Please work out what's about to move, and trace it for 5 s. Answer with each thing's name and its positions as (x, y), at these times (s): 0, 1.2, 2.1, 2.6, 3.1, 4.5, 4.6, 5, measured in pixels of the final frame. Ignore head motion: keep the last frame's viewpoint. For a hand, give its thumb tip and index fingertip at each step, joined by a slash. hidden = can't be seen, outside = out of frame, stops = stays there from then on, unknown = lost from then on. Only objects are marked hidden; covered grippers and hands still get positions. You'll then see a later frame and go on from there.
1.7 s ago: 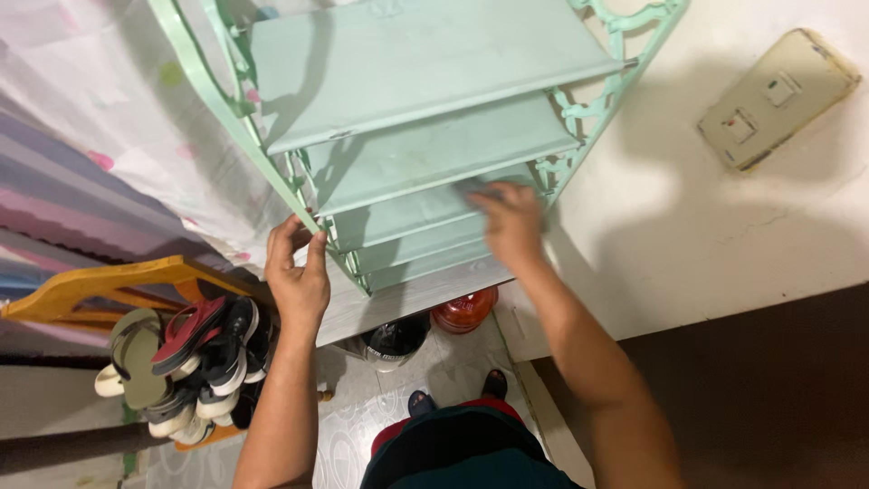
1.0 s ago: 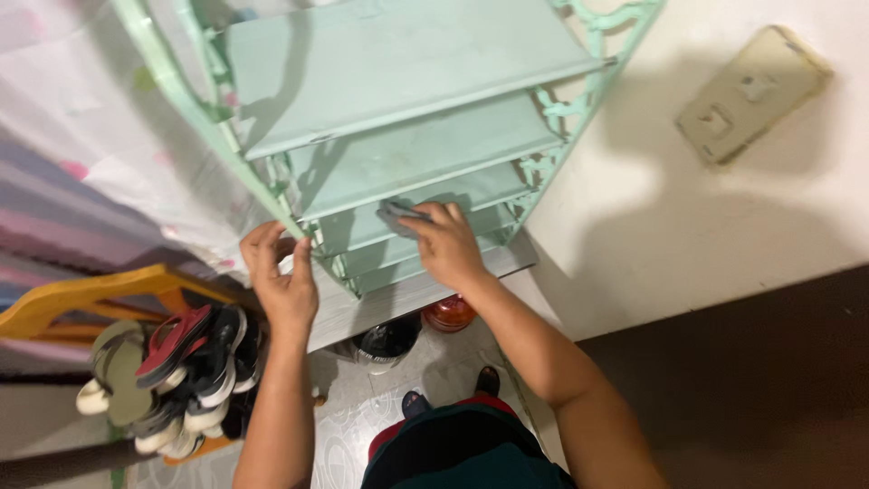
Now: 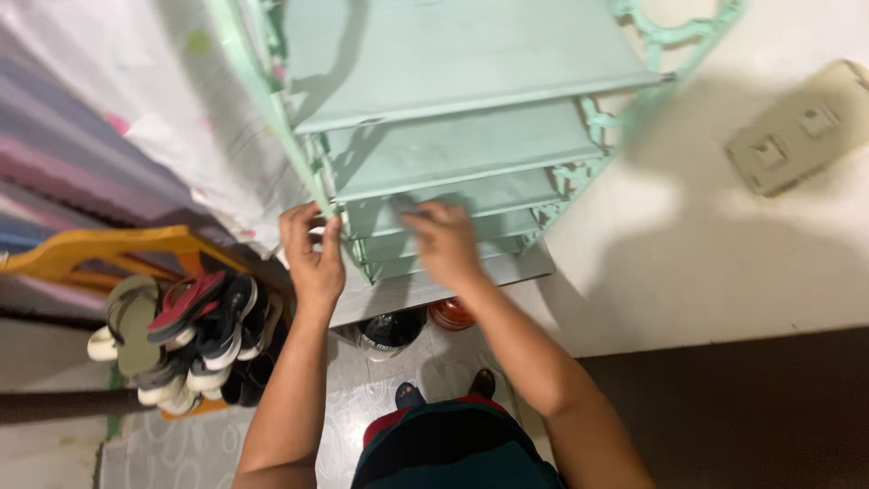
gray cleaning cloth: (405, 208) hidden (367, 223) (369, 258) (394, 251) (554, 227) (531, 252) (468, 223)
left hand: (336, 217)/(324, 206) (339, 221)/(326, 206) (338, 226)/(324, 208) (345, 251)/(343, 240) (359, 256)/(348, 240) (357, 260)/(336, 250) (364, 274)/(350, 266) (427, 259)/(428, 250)
right hand: (421, 237)/(402, 221) (402, 168)/(400, 151) (394, 252)/(367, 240) (376, 266)/(365, 251) (394, 247)/(387, 232) (568, 238)/(558, 216) (546, 257)/(533, 236) (486, 239)/(473, 222)

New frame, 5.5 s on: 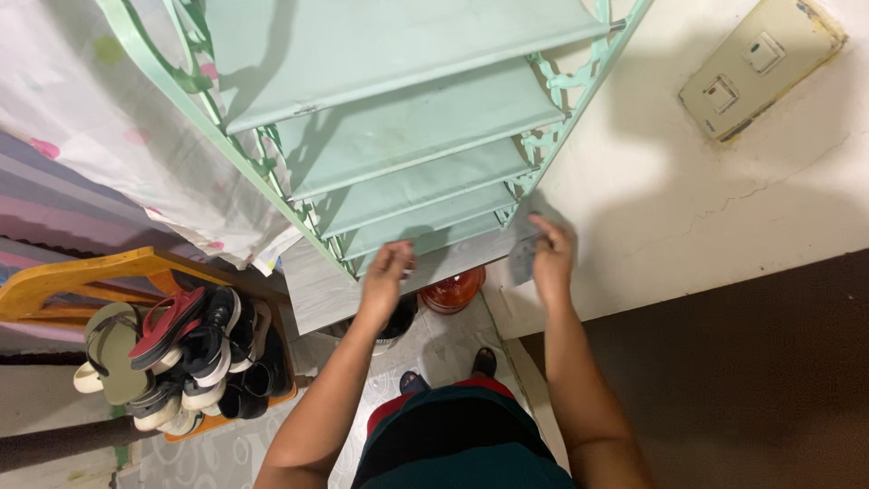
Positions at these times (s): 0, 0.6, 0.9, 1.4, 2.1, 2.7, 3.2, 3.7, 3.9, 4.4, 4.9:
gray cleaning cloth: (525, 247) (427, 270) (406, 275) (395, 242) hidden hidden (442, 218) (454, 215) (446, 223) (367, 245) (442, 218)
left hand: (407, 249)/(412, 244) (424, 251)/(419, 247) (393, 251)/(389, 248) (368, 260)/(377, 256) (358, 249)/(371, 247) (355, 252)/(366, 252) (353, 252)/(363, 252) (353, 251)/(364, 252) (353, 251)/(364, 251) (352, 250)/(368, 246) (350, 251)/(364, 252)
right hand: (542, 239)/(534, 214) (444, 263)/(435, 250) (433, 255)/(433, 249) (392, 251)/(396, 226) (381, 238)/(376, 214) (382, 226)/(382, 208) (453, 223)/(439, 209) (457, 222)/(455, 207) (446, 237)/(436, 216) (371, 270)/(363, 246) (449, 210)/(444, 203)

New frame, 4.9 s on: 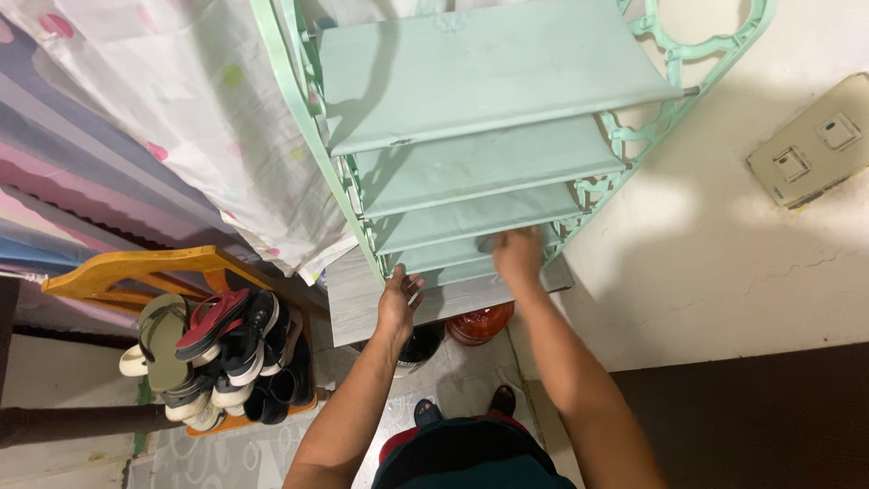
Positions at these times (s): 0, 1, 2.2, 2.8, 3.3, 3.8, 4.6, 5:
gray cleaning cloth: (489, 243) hidden (510, 250) (407, 285) (469, 274) (520, 257) (532, 258) (537, 258)
left hand: (396, 267)/(408, 269) (395, 264)/(406, 264) (394, 267)/(403, 264) (395, 286)/(378, 269) (397, 287)/(385, 269) stops
right hand: (497, 235)/(492, 229) (513, 222)/(528, 202) (491, 279)/(505, 252) (409, 305)/(410, 276) (442, 287)/(448, 266) (510, 256)/(517, 241) (440, 242)/(450, 226) (501, 259)/(509, 246)

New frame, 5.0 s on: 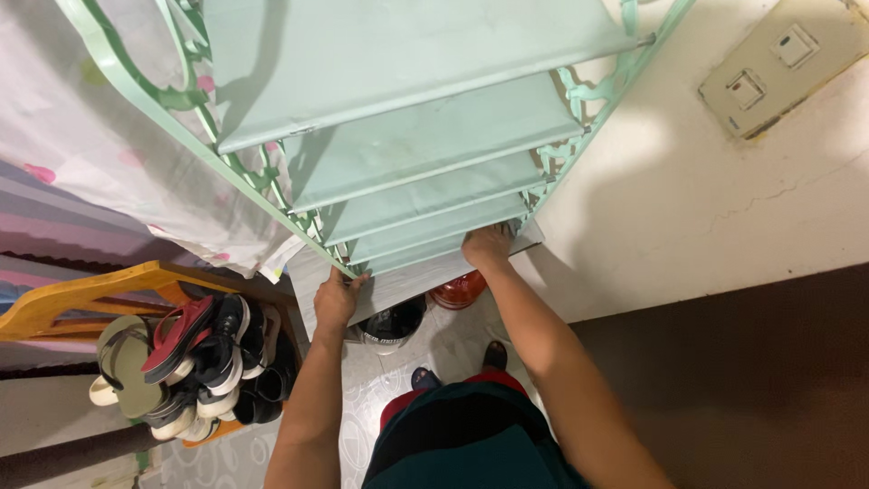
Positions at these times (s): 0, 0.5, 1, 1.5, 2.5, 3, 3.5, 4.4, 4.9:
gray cleaning cloth: (508, 228) (460, 258) (426, 257) (391, 257) (499, 206) (453, 219) (433, 229) (503, 214) (400, 213)
left hand: (366, 276)/(348, 261) (367, 278)/(349, 264) (366, 279)/(348, 262) (365, 279)/(349, 262) (367, 278)/(349, 262) (367, 279)/(347, 262) (366, 279)/(347, 263) (361, 285)/(325, 260) (335, 253)/(318, 243)
right hand: (470, 234)/(478, 219) (482, 264)/(472, 248) (398, 210)/(397, 193) (406, 238)/(410, 253) (505, 227)/(492, 202) (457, 253)/(436, 224) (425, 258)/(413, 227) (512, 226)/(507, 197) (392, 248)/(375, 220)

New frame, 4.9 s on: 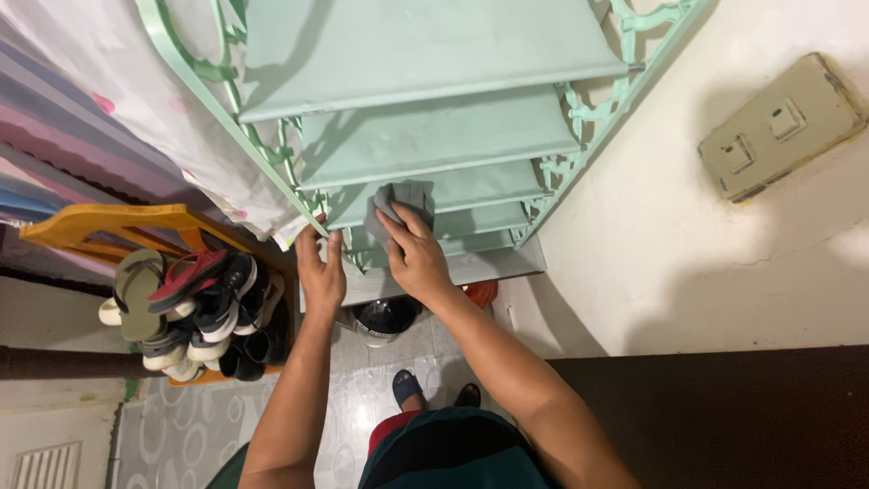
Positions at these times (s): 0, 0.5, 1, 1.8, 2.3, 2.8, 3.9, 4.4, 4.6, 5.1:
gray cleaning cloth: (403, 206) (524, 200) (514, 160) (431, 161) (512, 162) (495, 156) (368, 260) (251, 135) (304, 178) (293, 220)
mint green plastic shoe rack: (432, 141) (431, 142) (422, 133) (414, 140) (419, 140) (414, 136) (419, 142) (396, 127) stops
left hand: (337, 232)/(324, 220) (334, 233)/(328, 230) (334, 233)/(332, 231) (340, 241)/(331, 233) (339, 240)/(330, 231) (336, 234)/(328, 221) (332, 236)/(327, 223) (277, 218)/(285, 205) (285, 233)/(285, 214) (284, 216)/(278, 195)
right hand: (390, 238)/(378, 208) (523, 220)/(524, 189) (478, 185)/(493, 148) (411, 194)/(399, 168) (500, 183)/(494, 154) (471, 183)/(468, 157) (388, 277)/(367, 254) (280, 173)/(244, 145) (309, 220)/(281, 197) (365, 208)/(371, 190)

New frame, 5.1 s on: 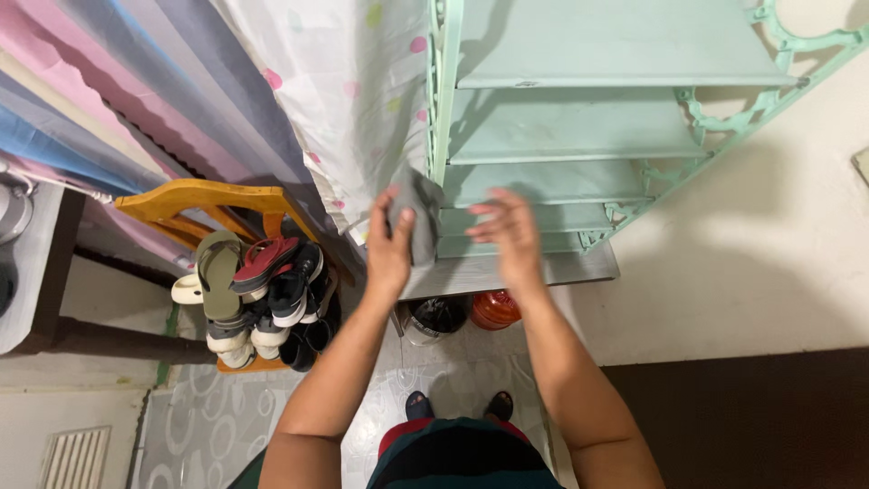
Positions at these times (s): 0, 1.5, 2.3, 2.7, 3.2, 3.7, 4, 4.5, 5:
gray cleaning cloth: (415, 215) (437, 178) (423, 75) (420, 109) (429, 106) (449, 146) (444, 95) (428, 5) outside
mint green plastic shoe rack: (570, 129) (548, 115) (533, 125) (526, 122) (541, 131) (543, 118) (543, 124) (551, 123) (554, 124)
left hand: (412, 210)/(400, 191) (449, 192)/(438, 164) (423, 77)/(425, 52) (425, 109)/(422, 88) (430, 108)/(428, 89) (453, 172)/(450, 152) (450, 103)/(448, 81) outside (468, 5)/outside
right hand: (494, 209)/(492, 193) (468, 128)/(486, 81) (464, 127)/(482, 100) (461, 128)/(481, 99) (463, 132)/(484, 101) (464, 127)/(484, 96) (462, 128)/(484, 98) (461, 129)/(481, 97) (469, 135)/(488, 94)

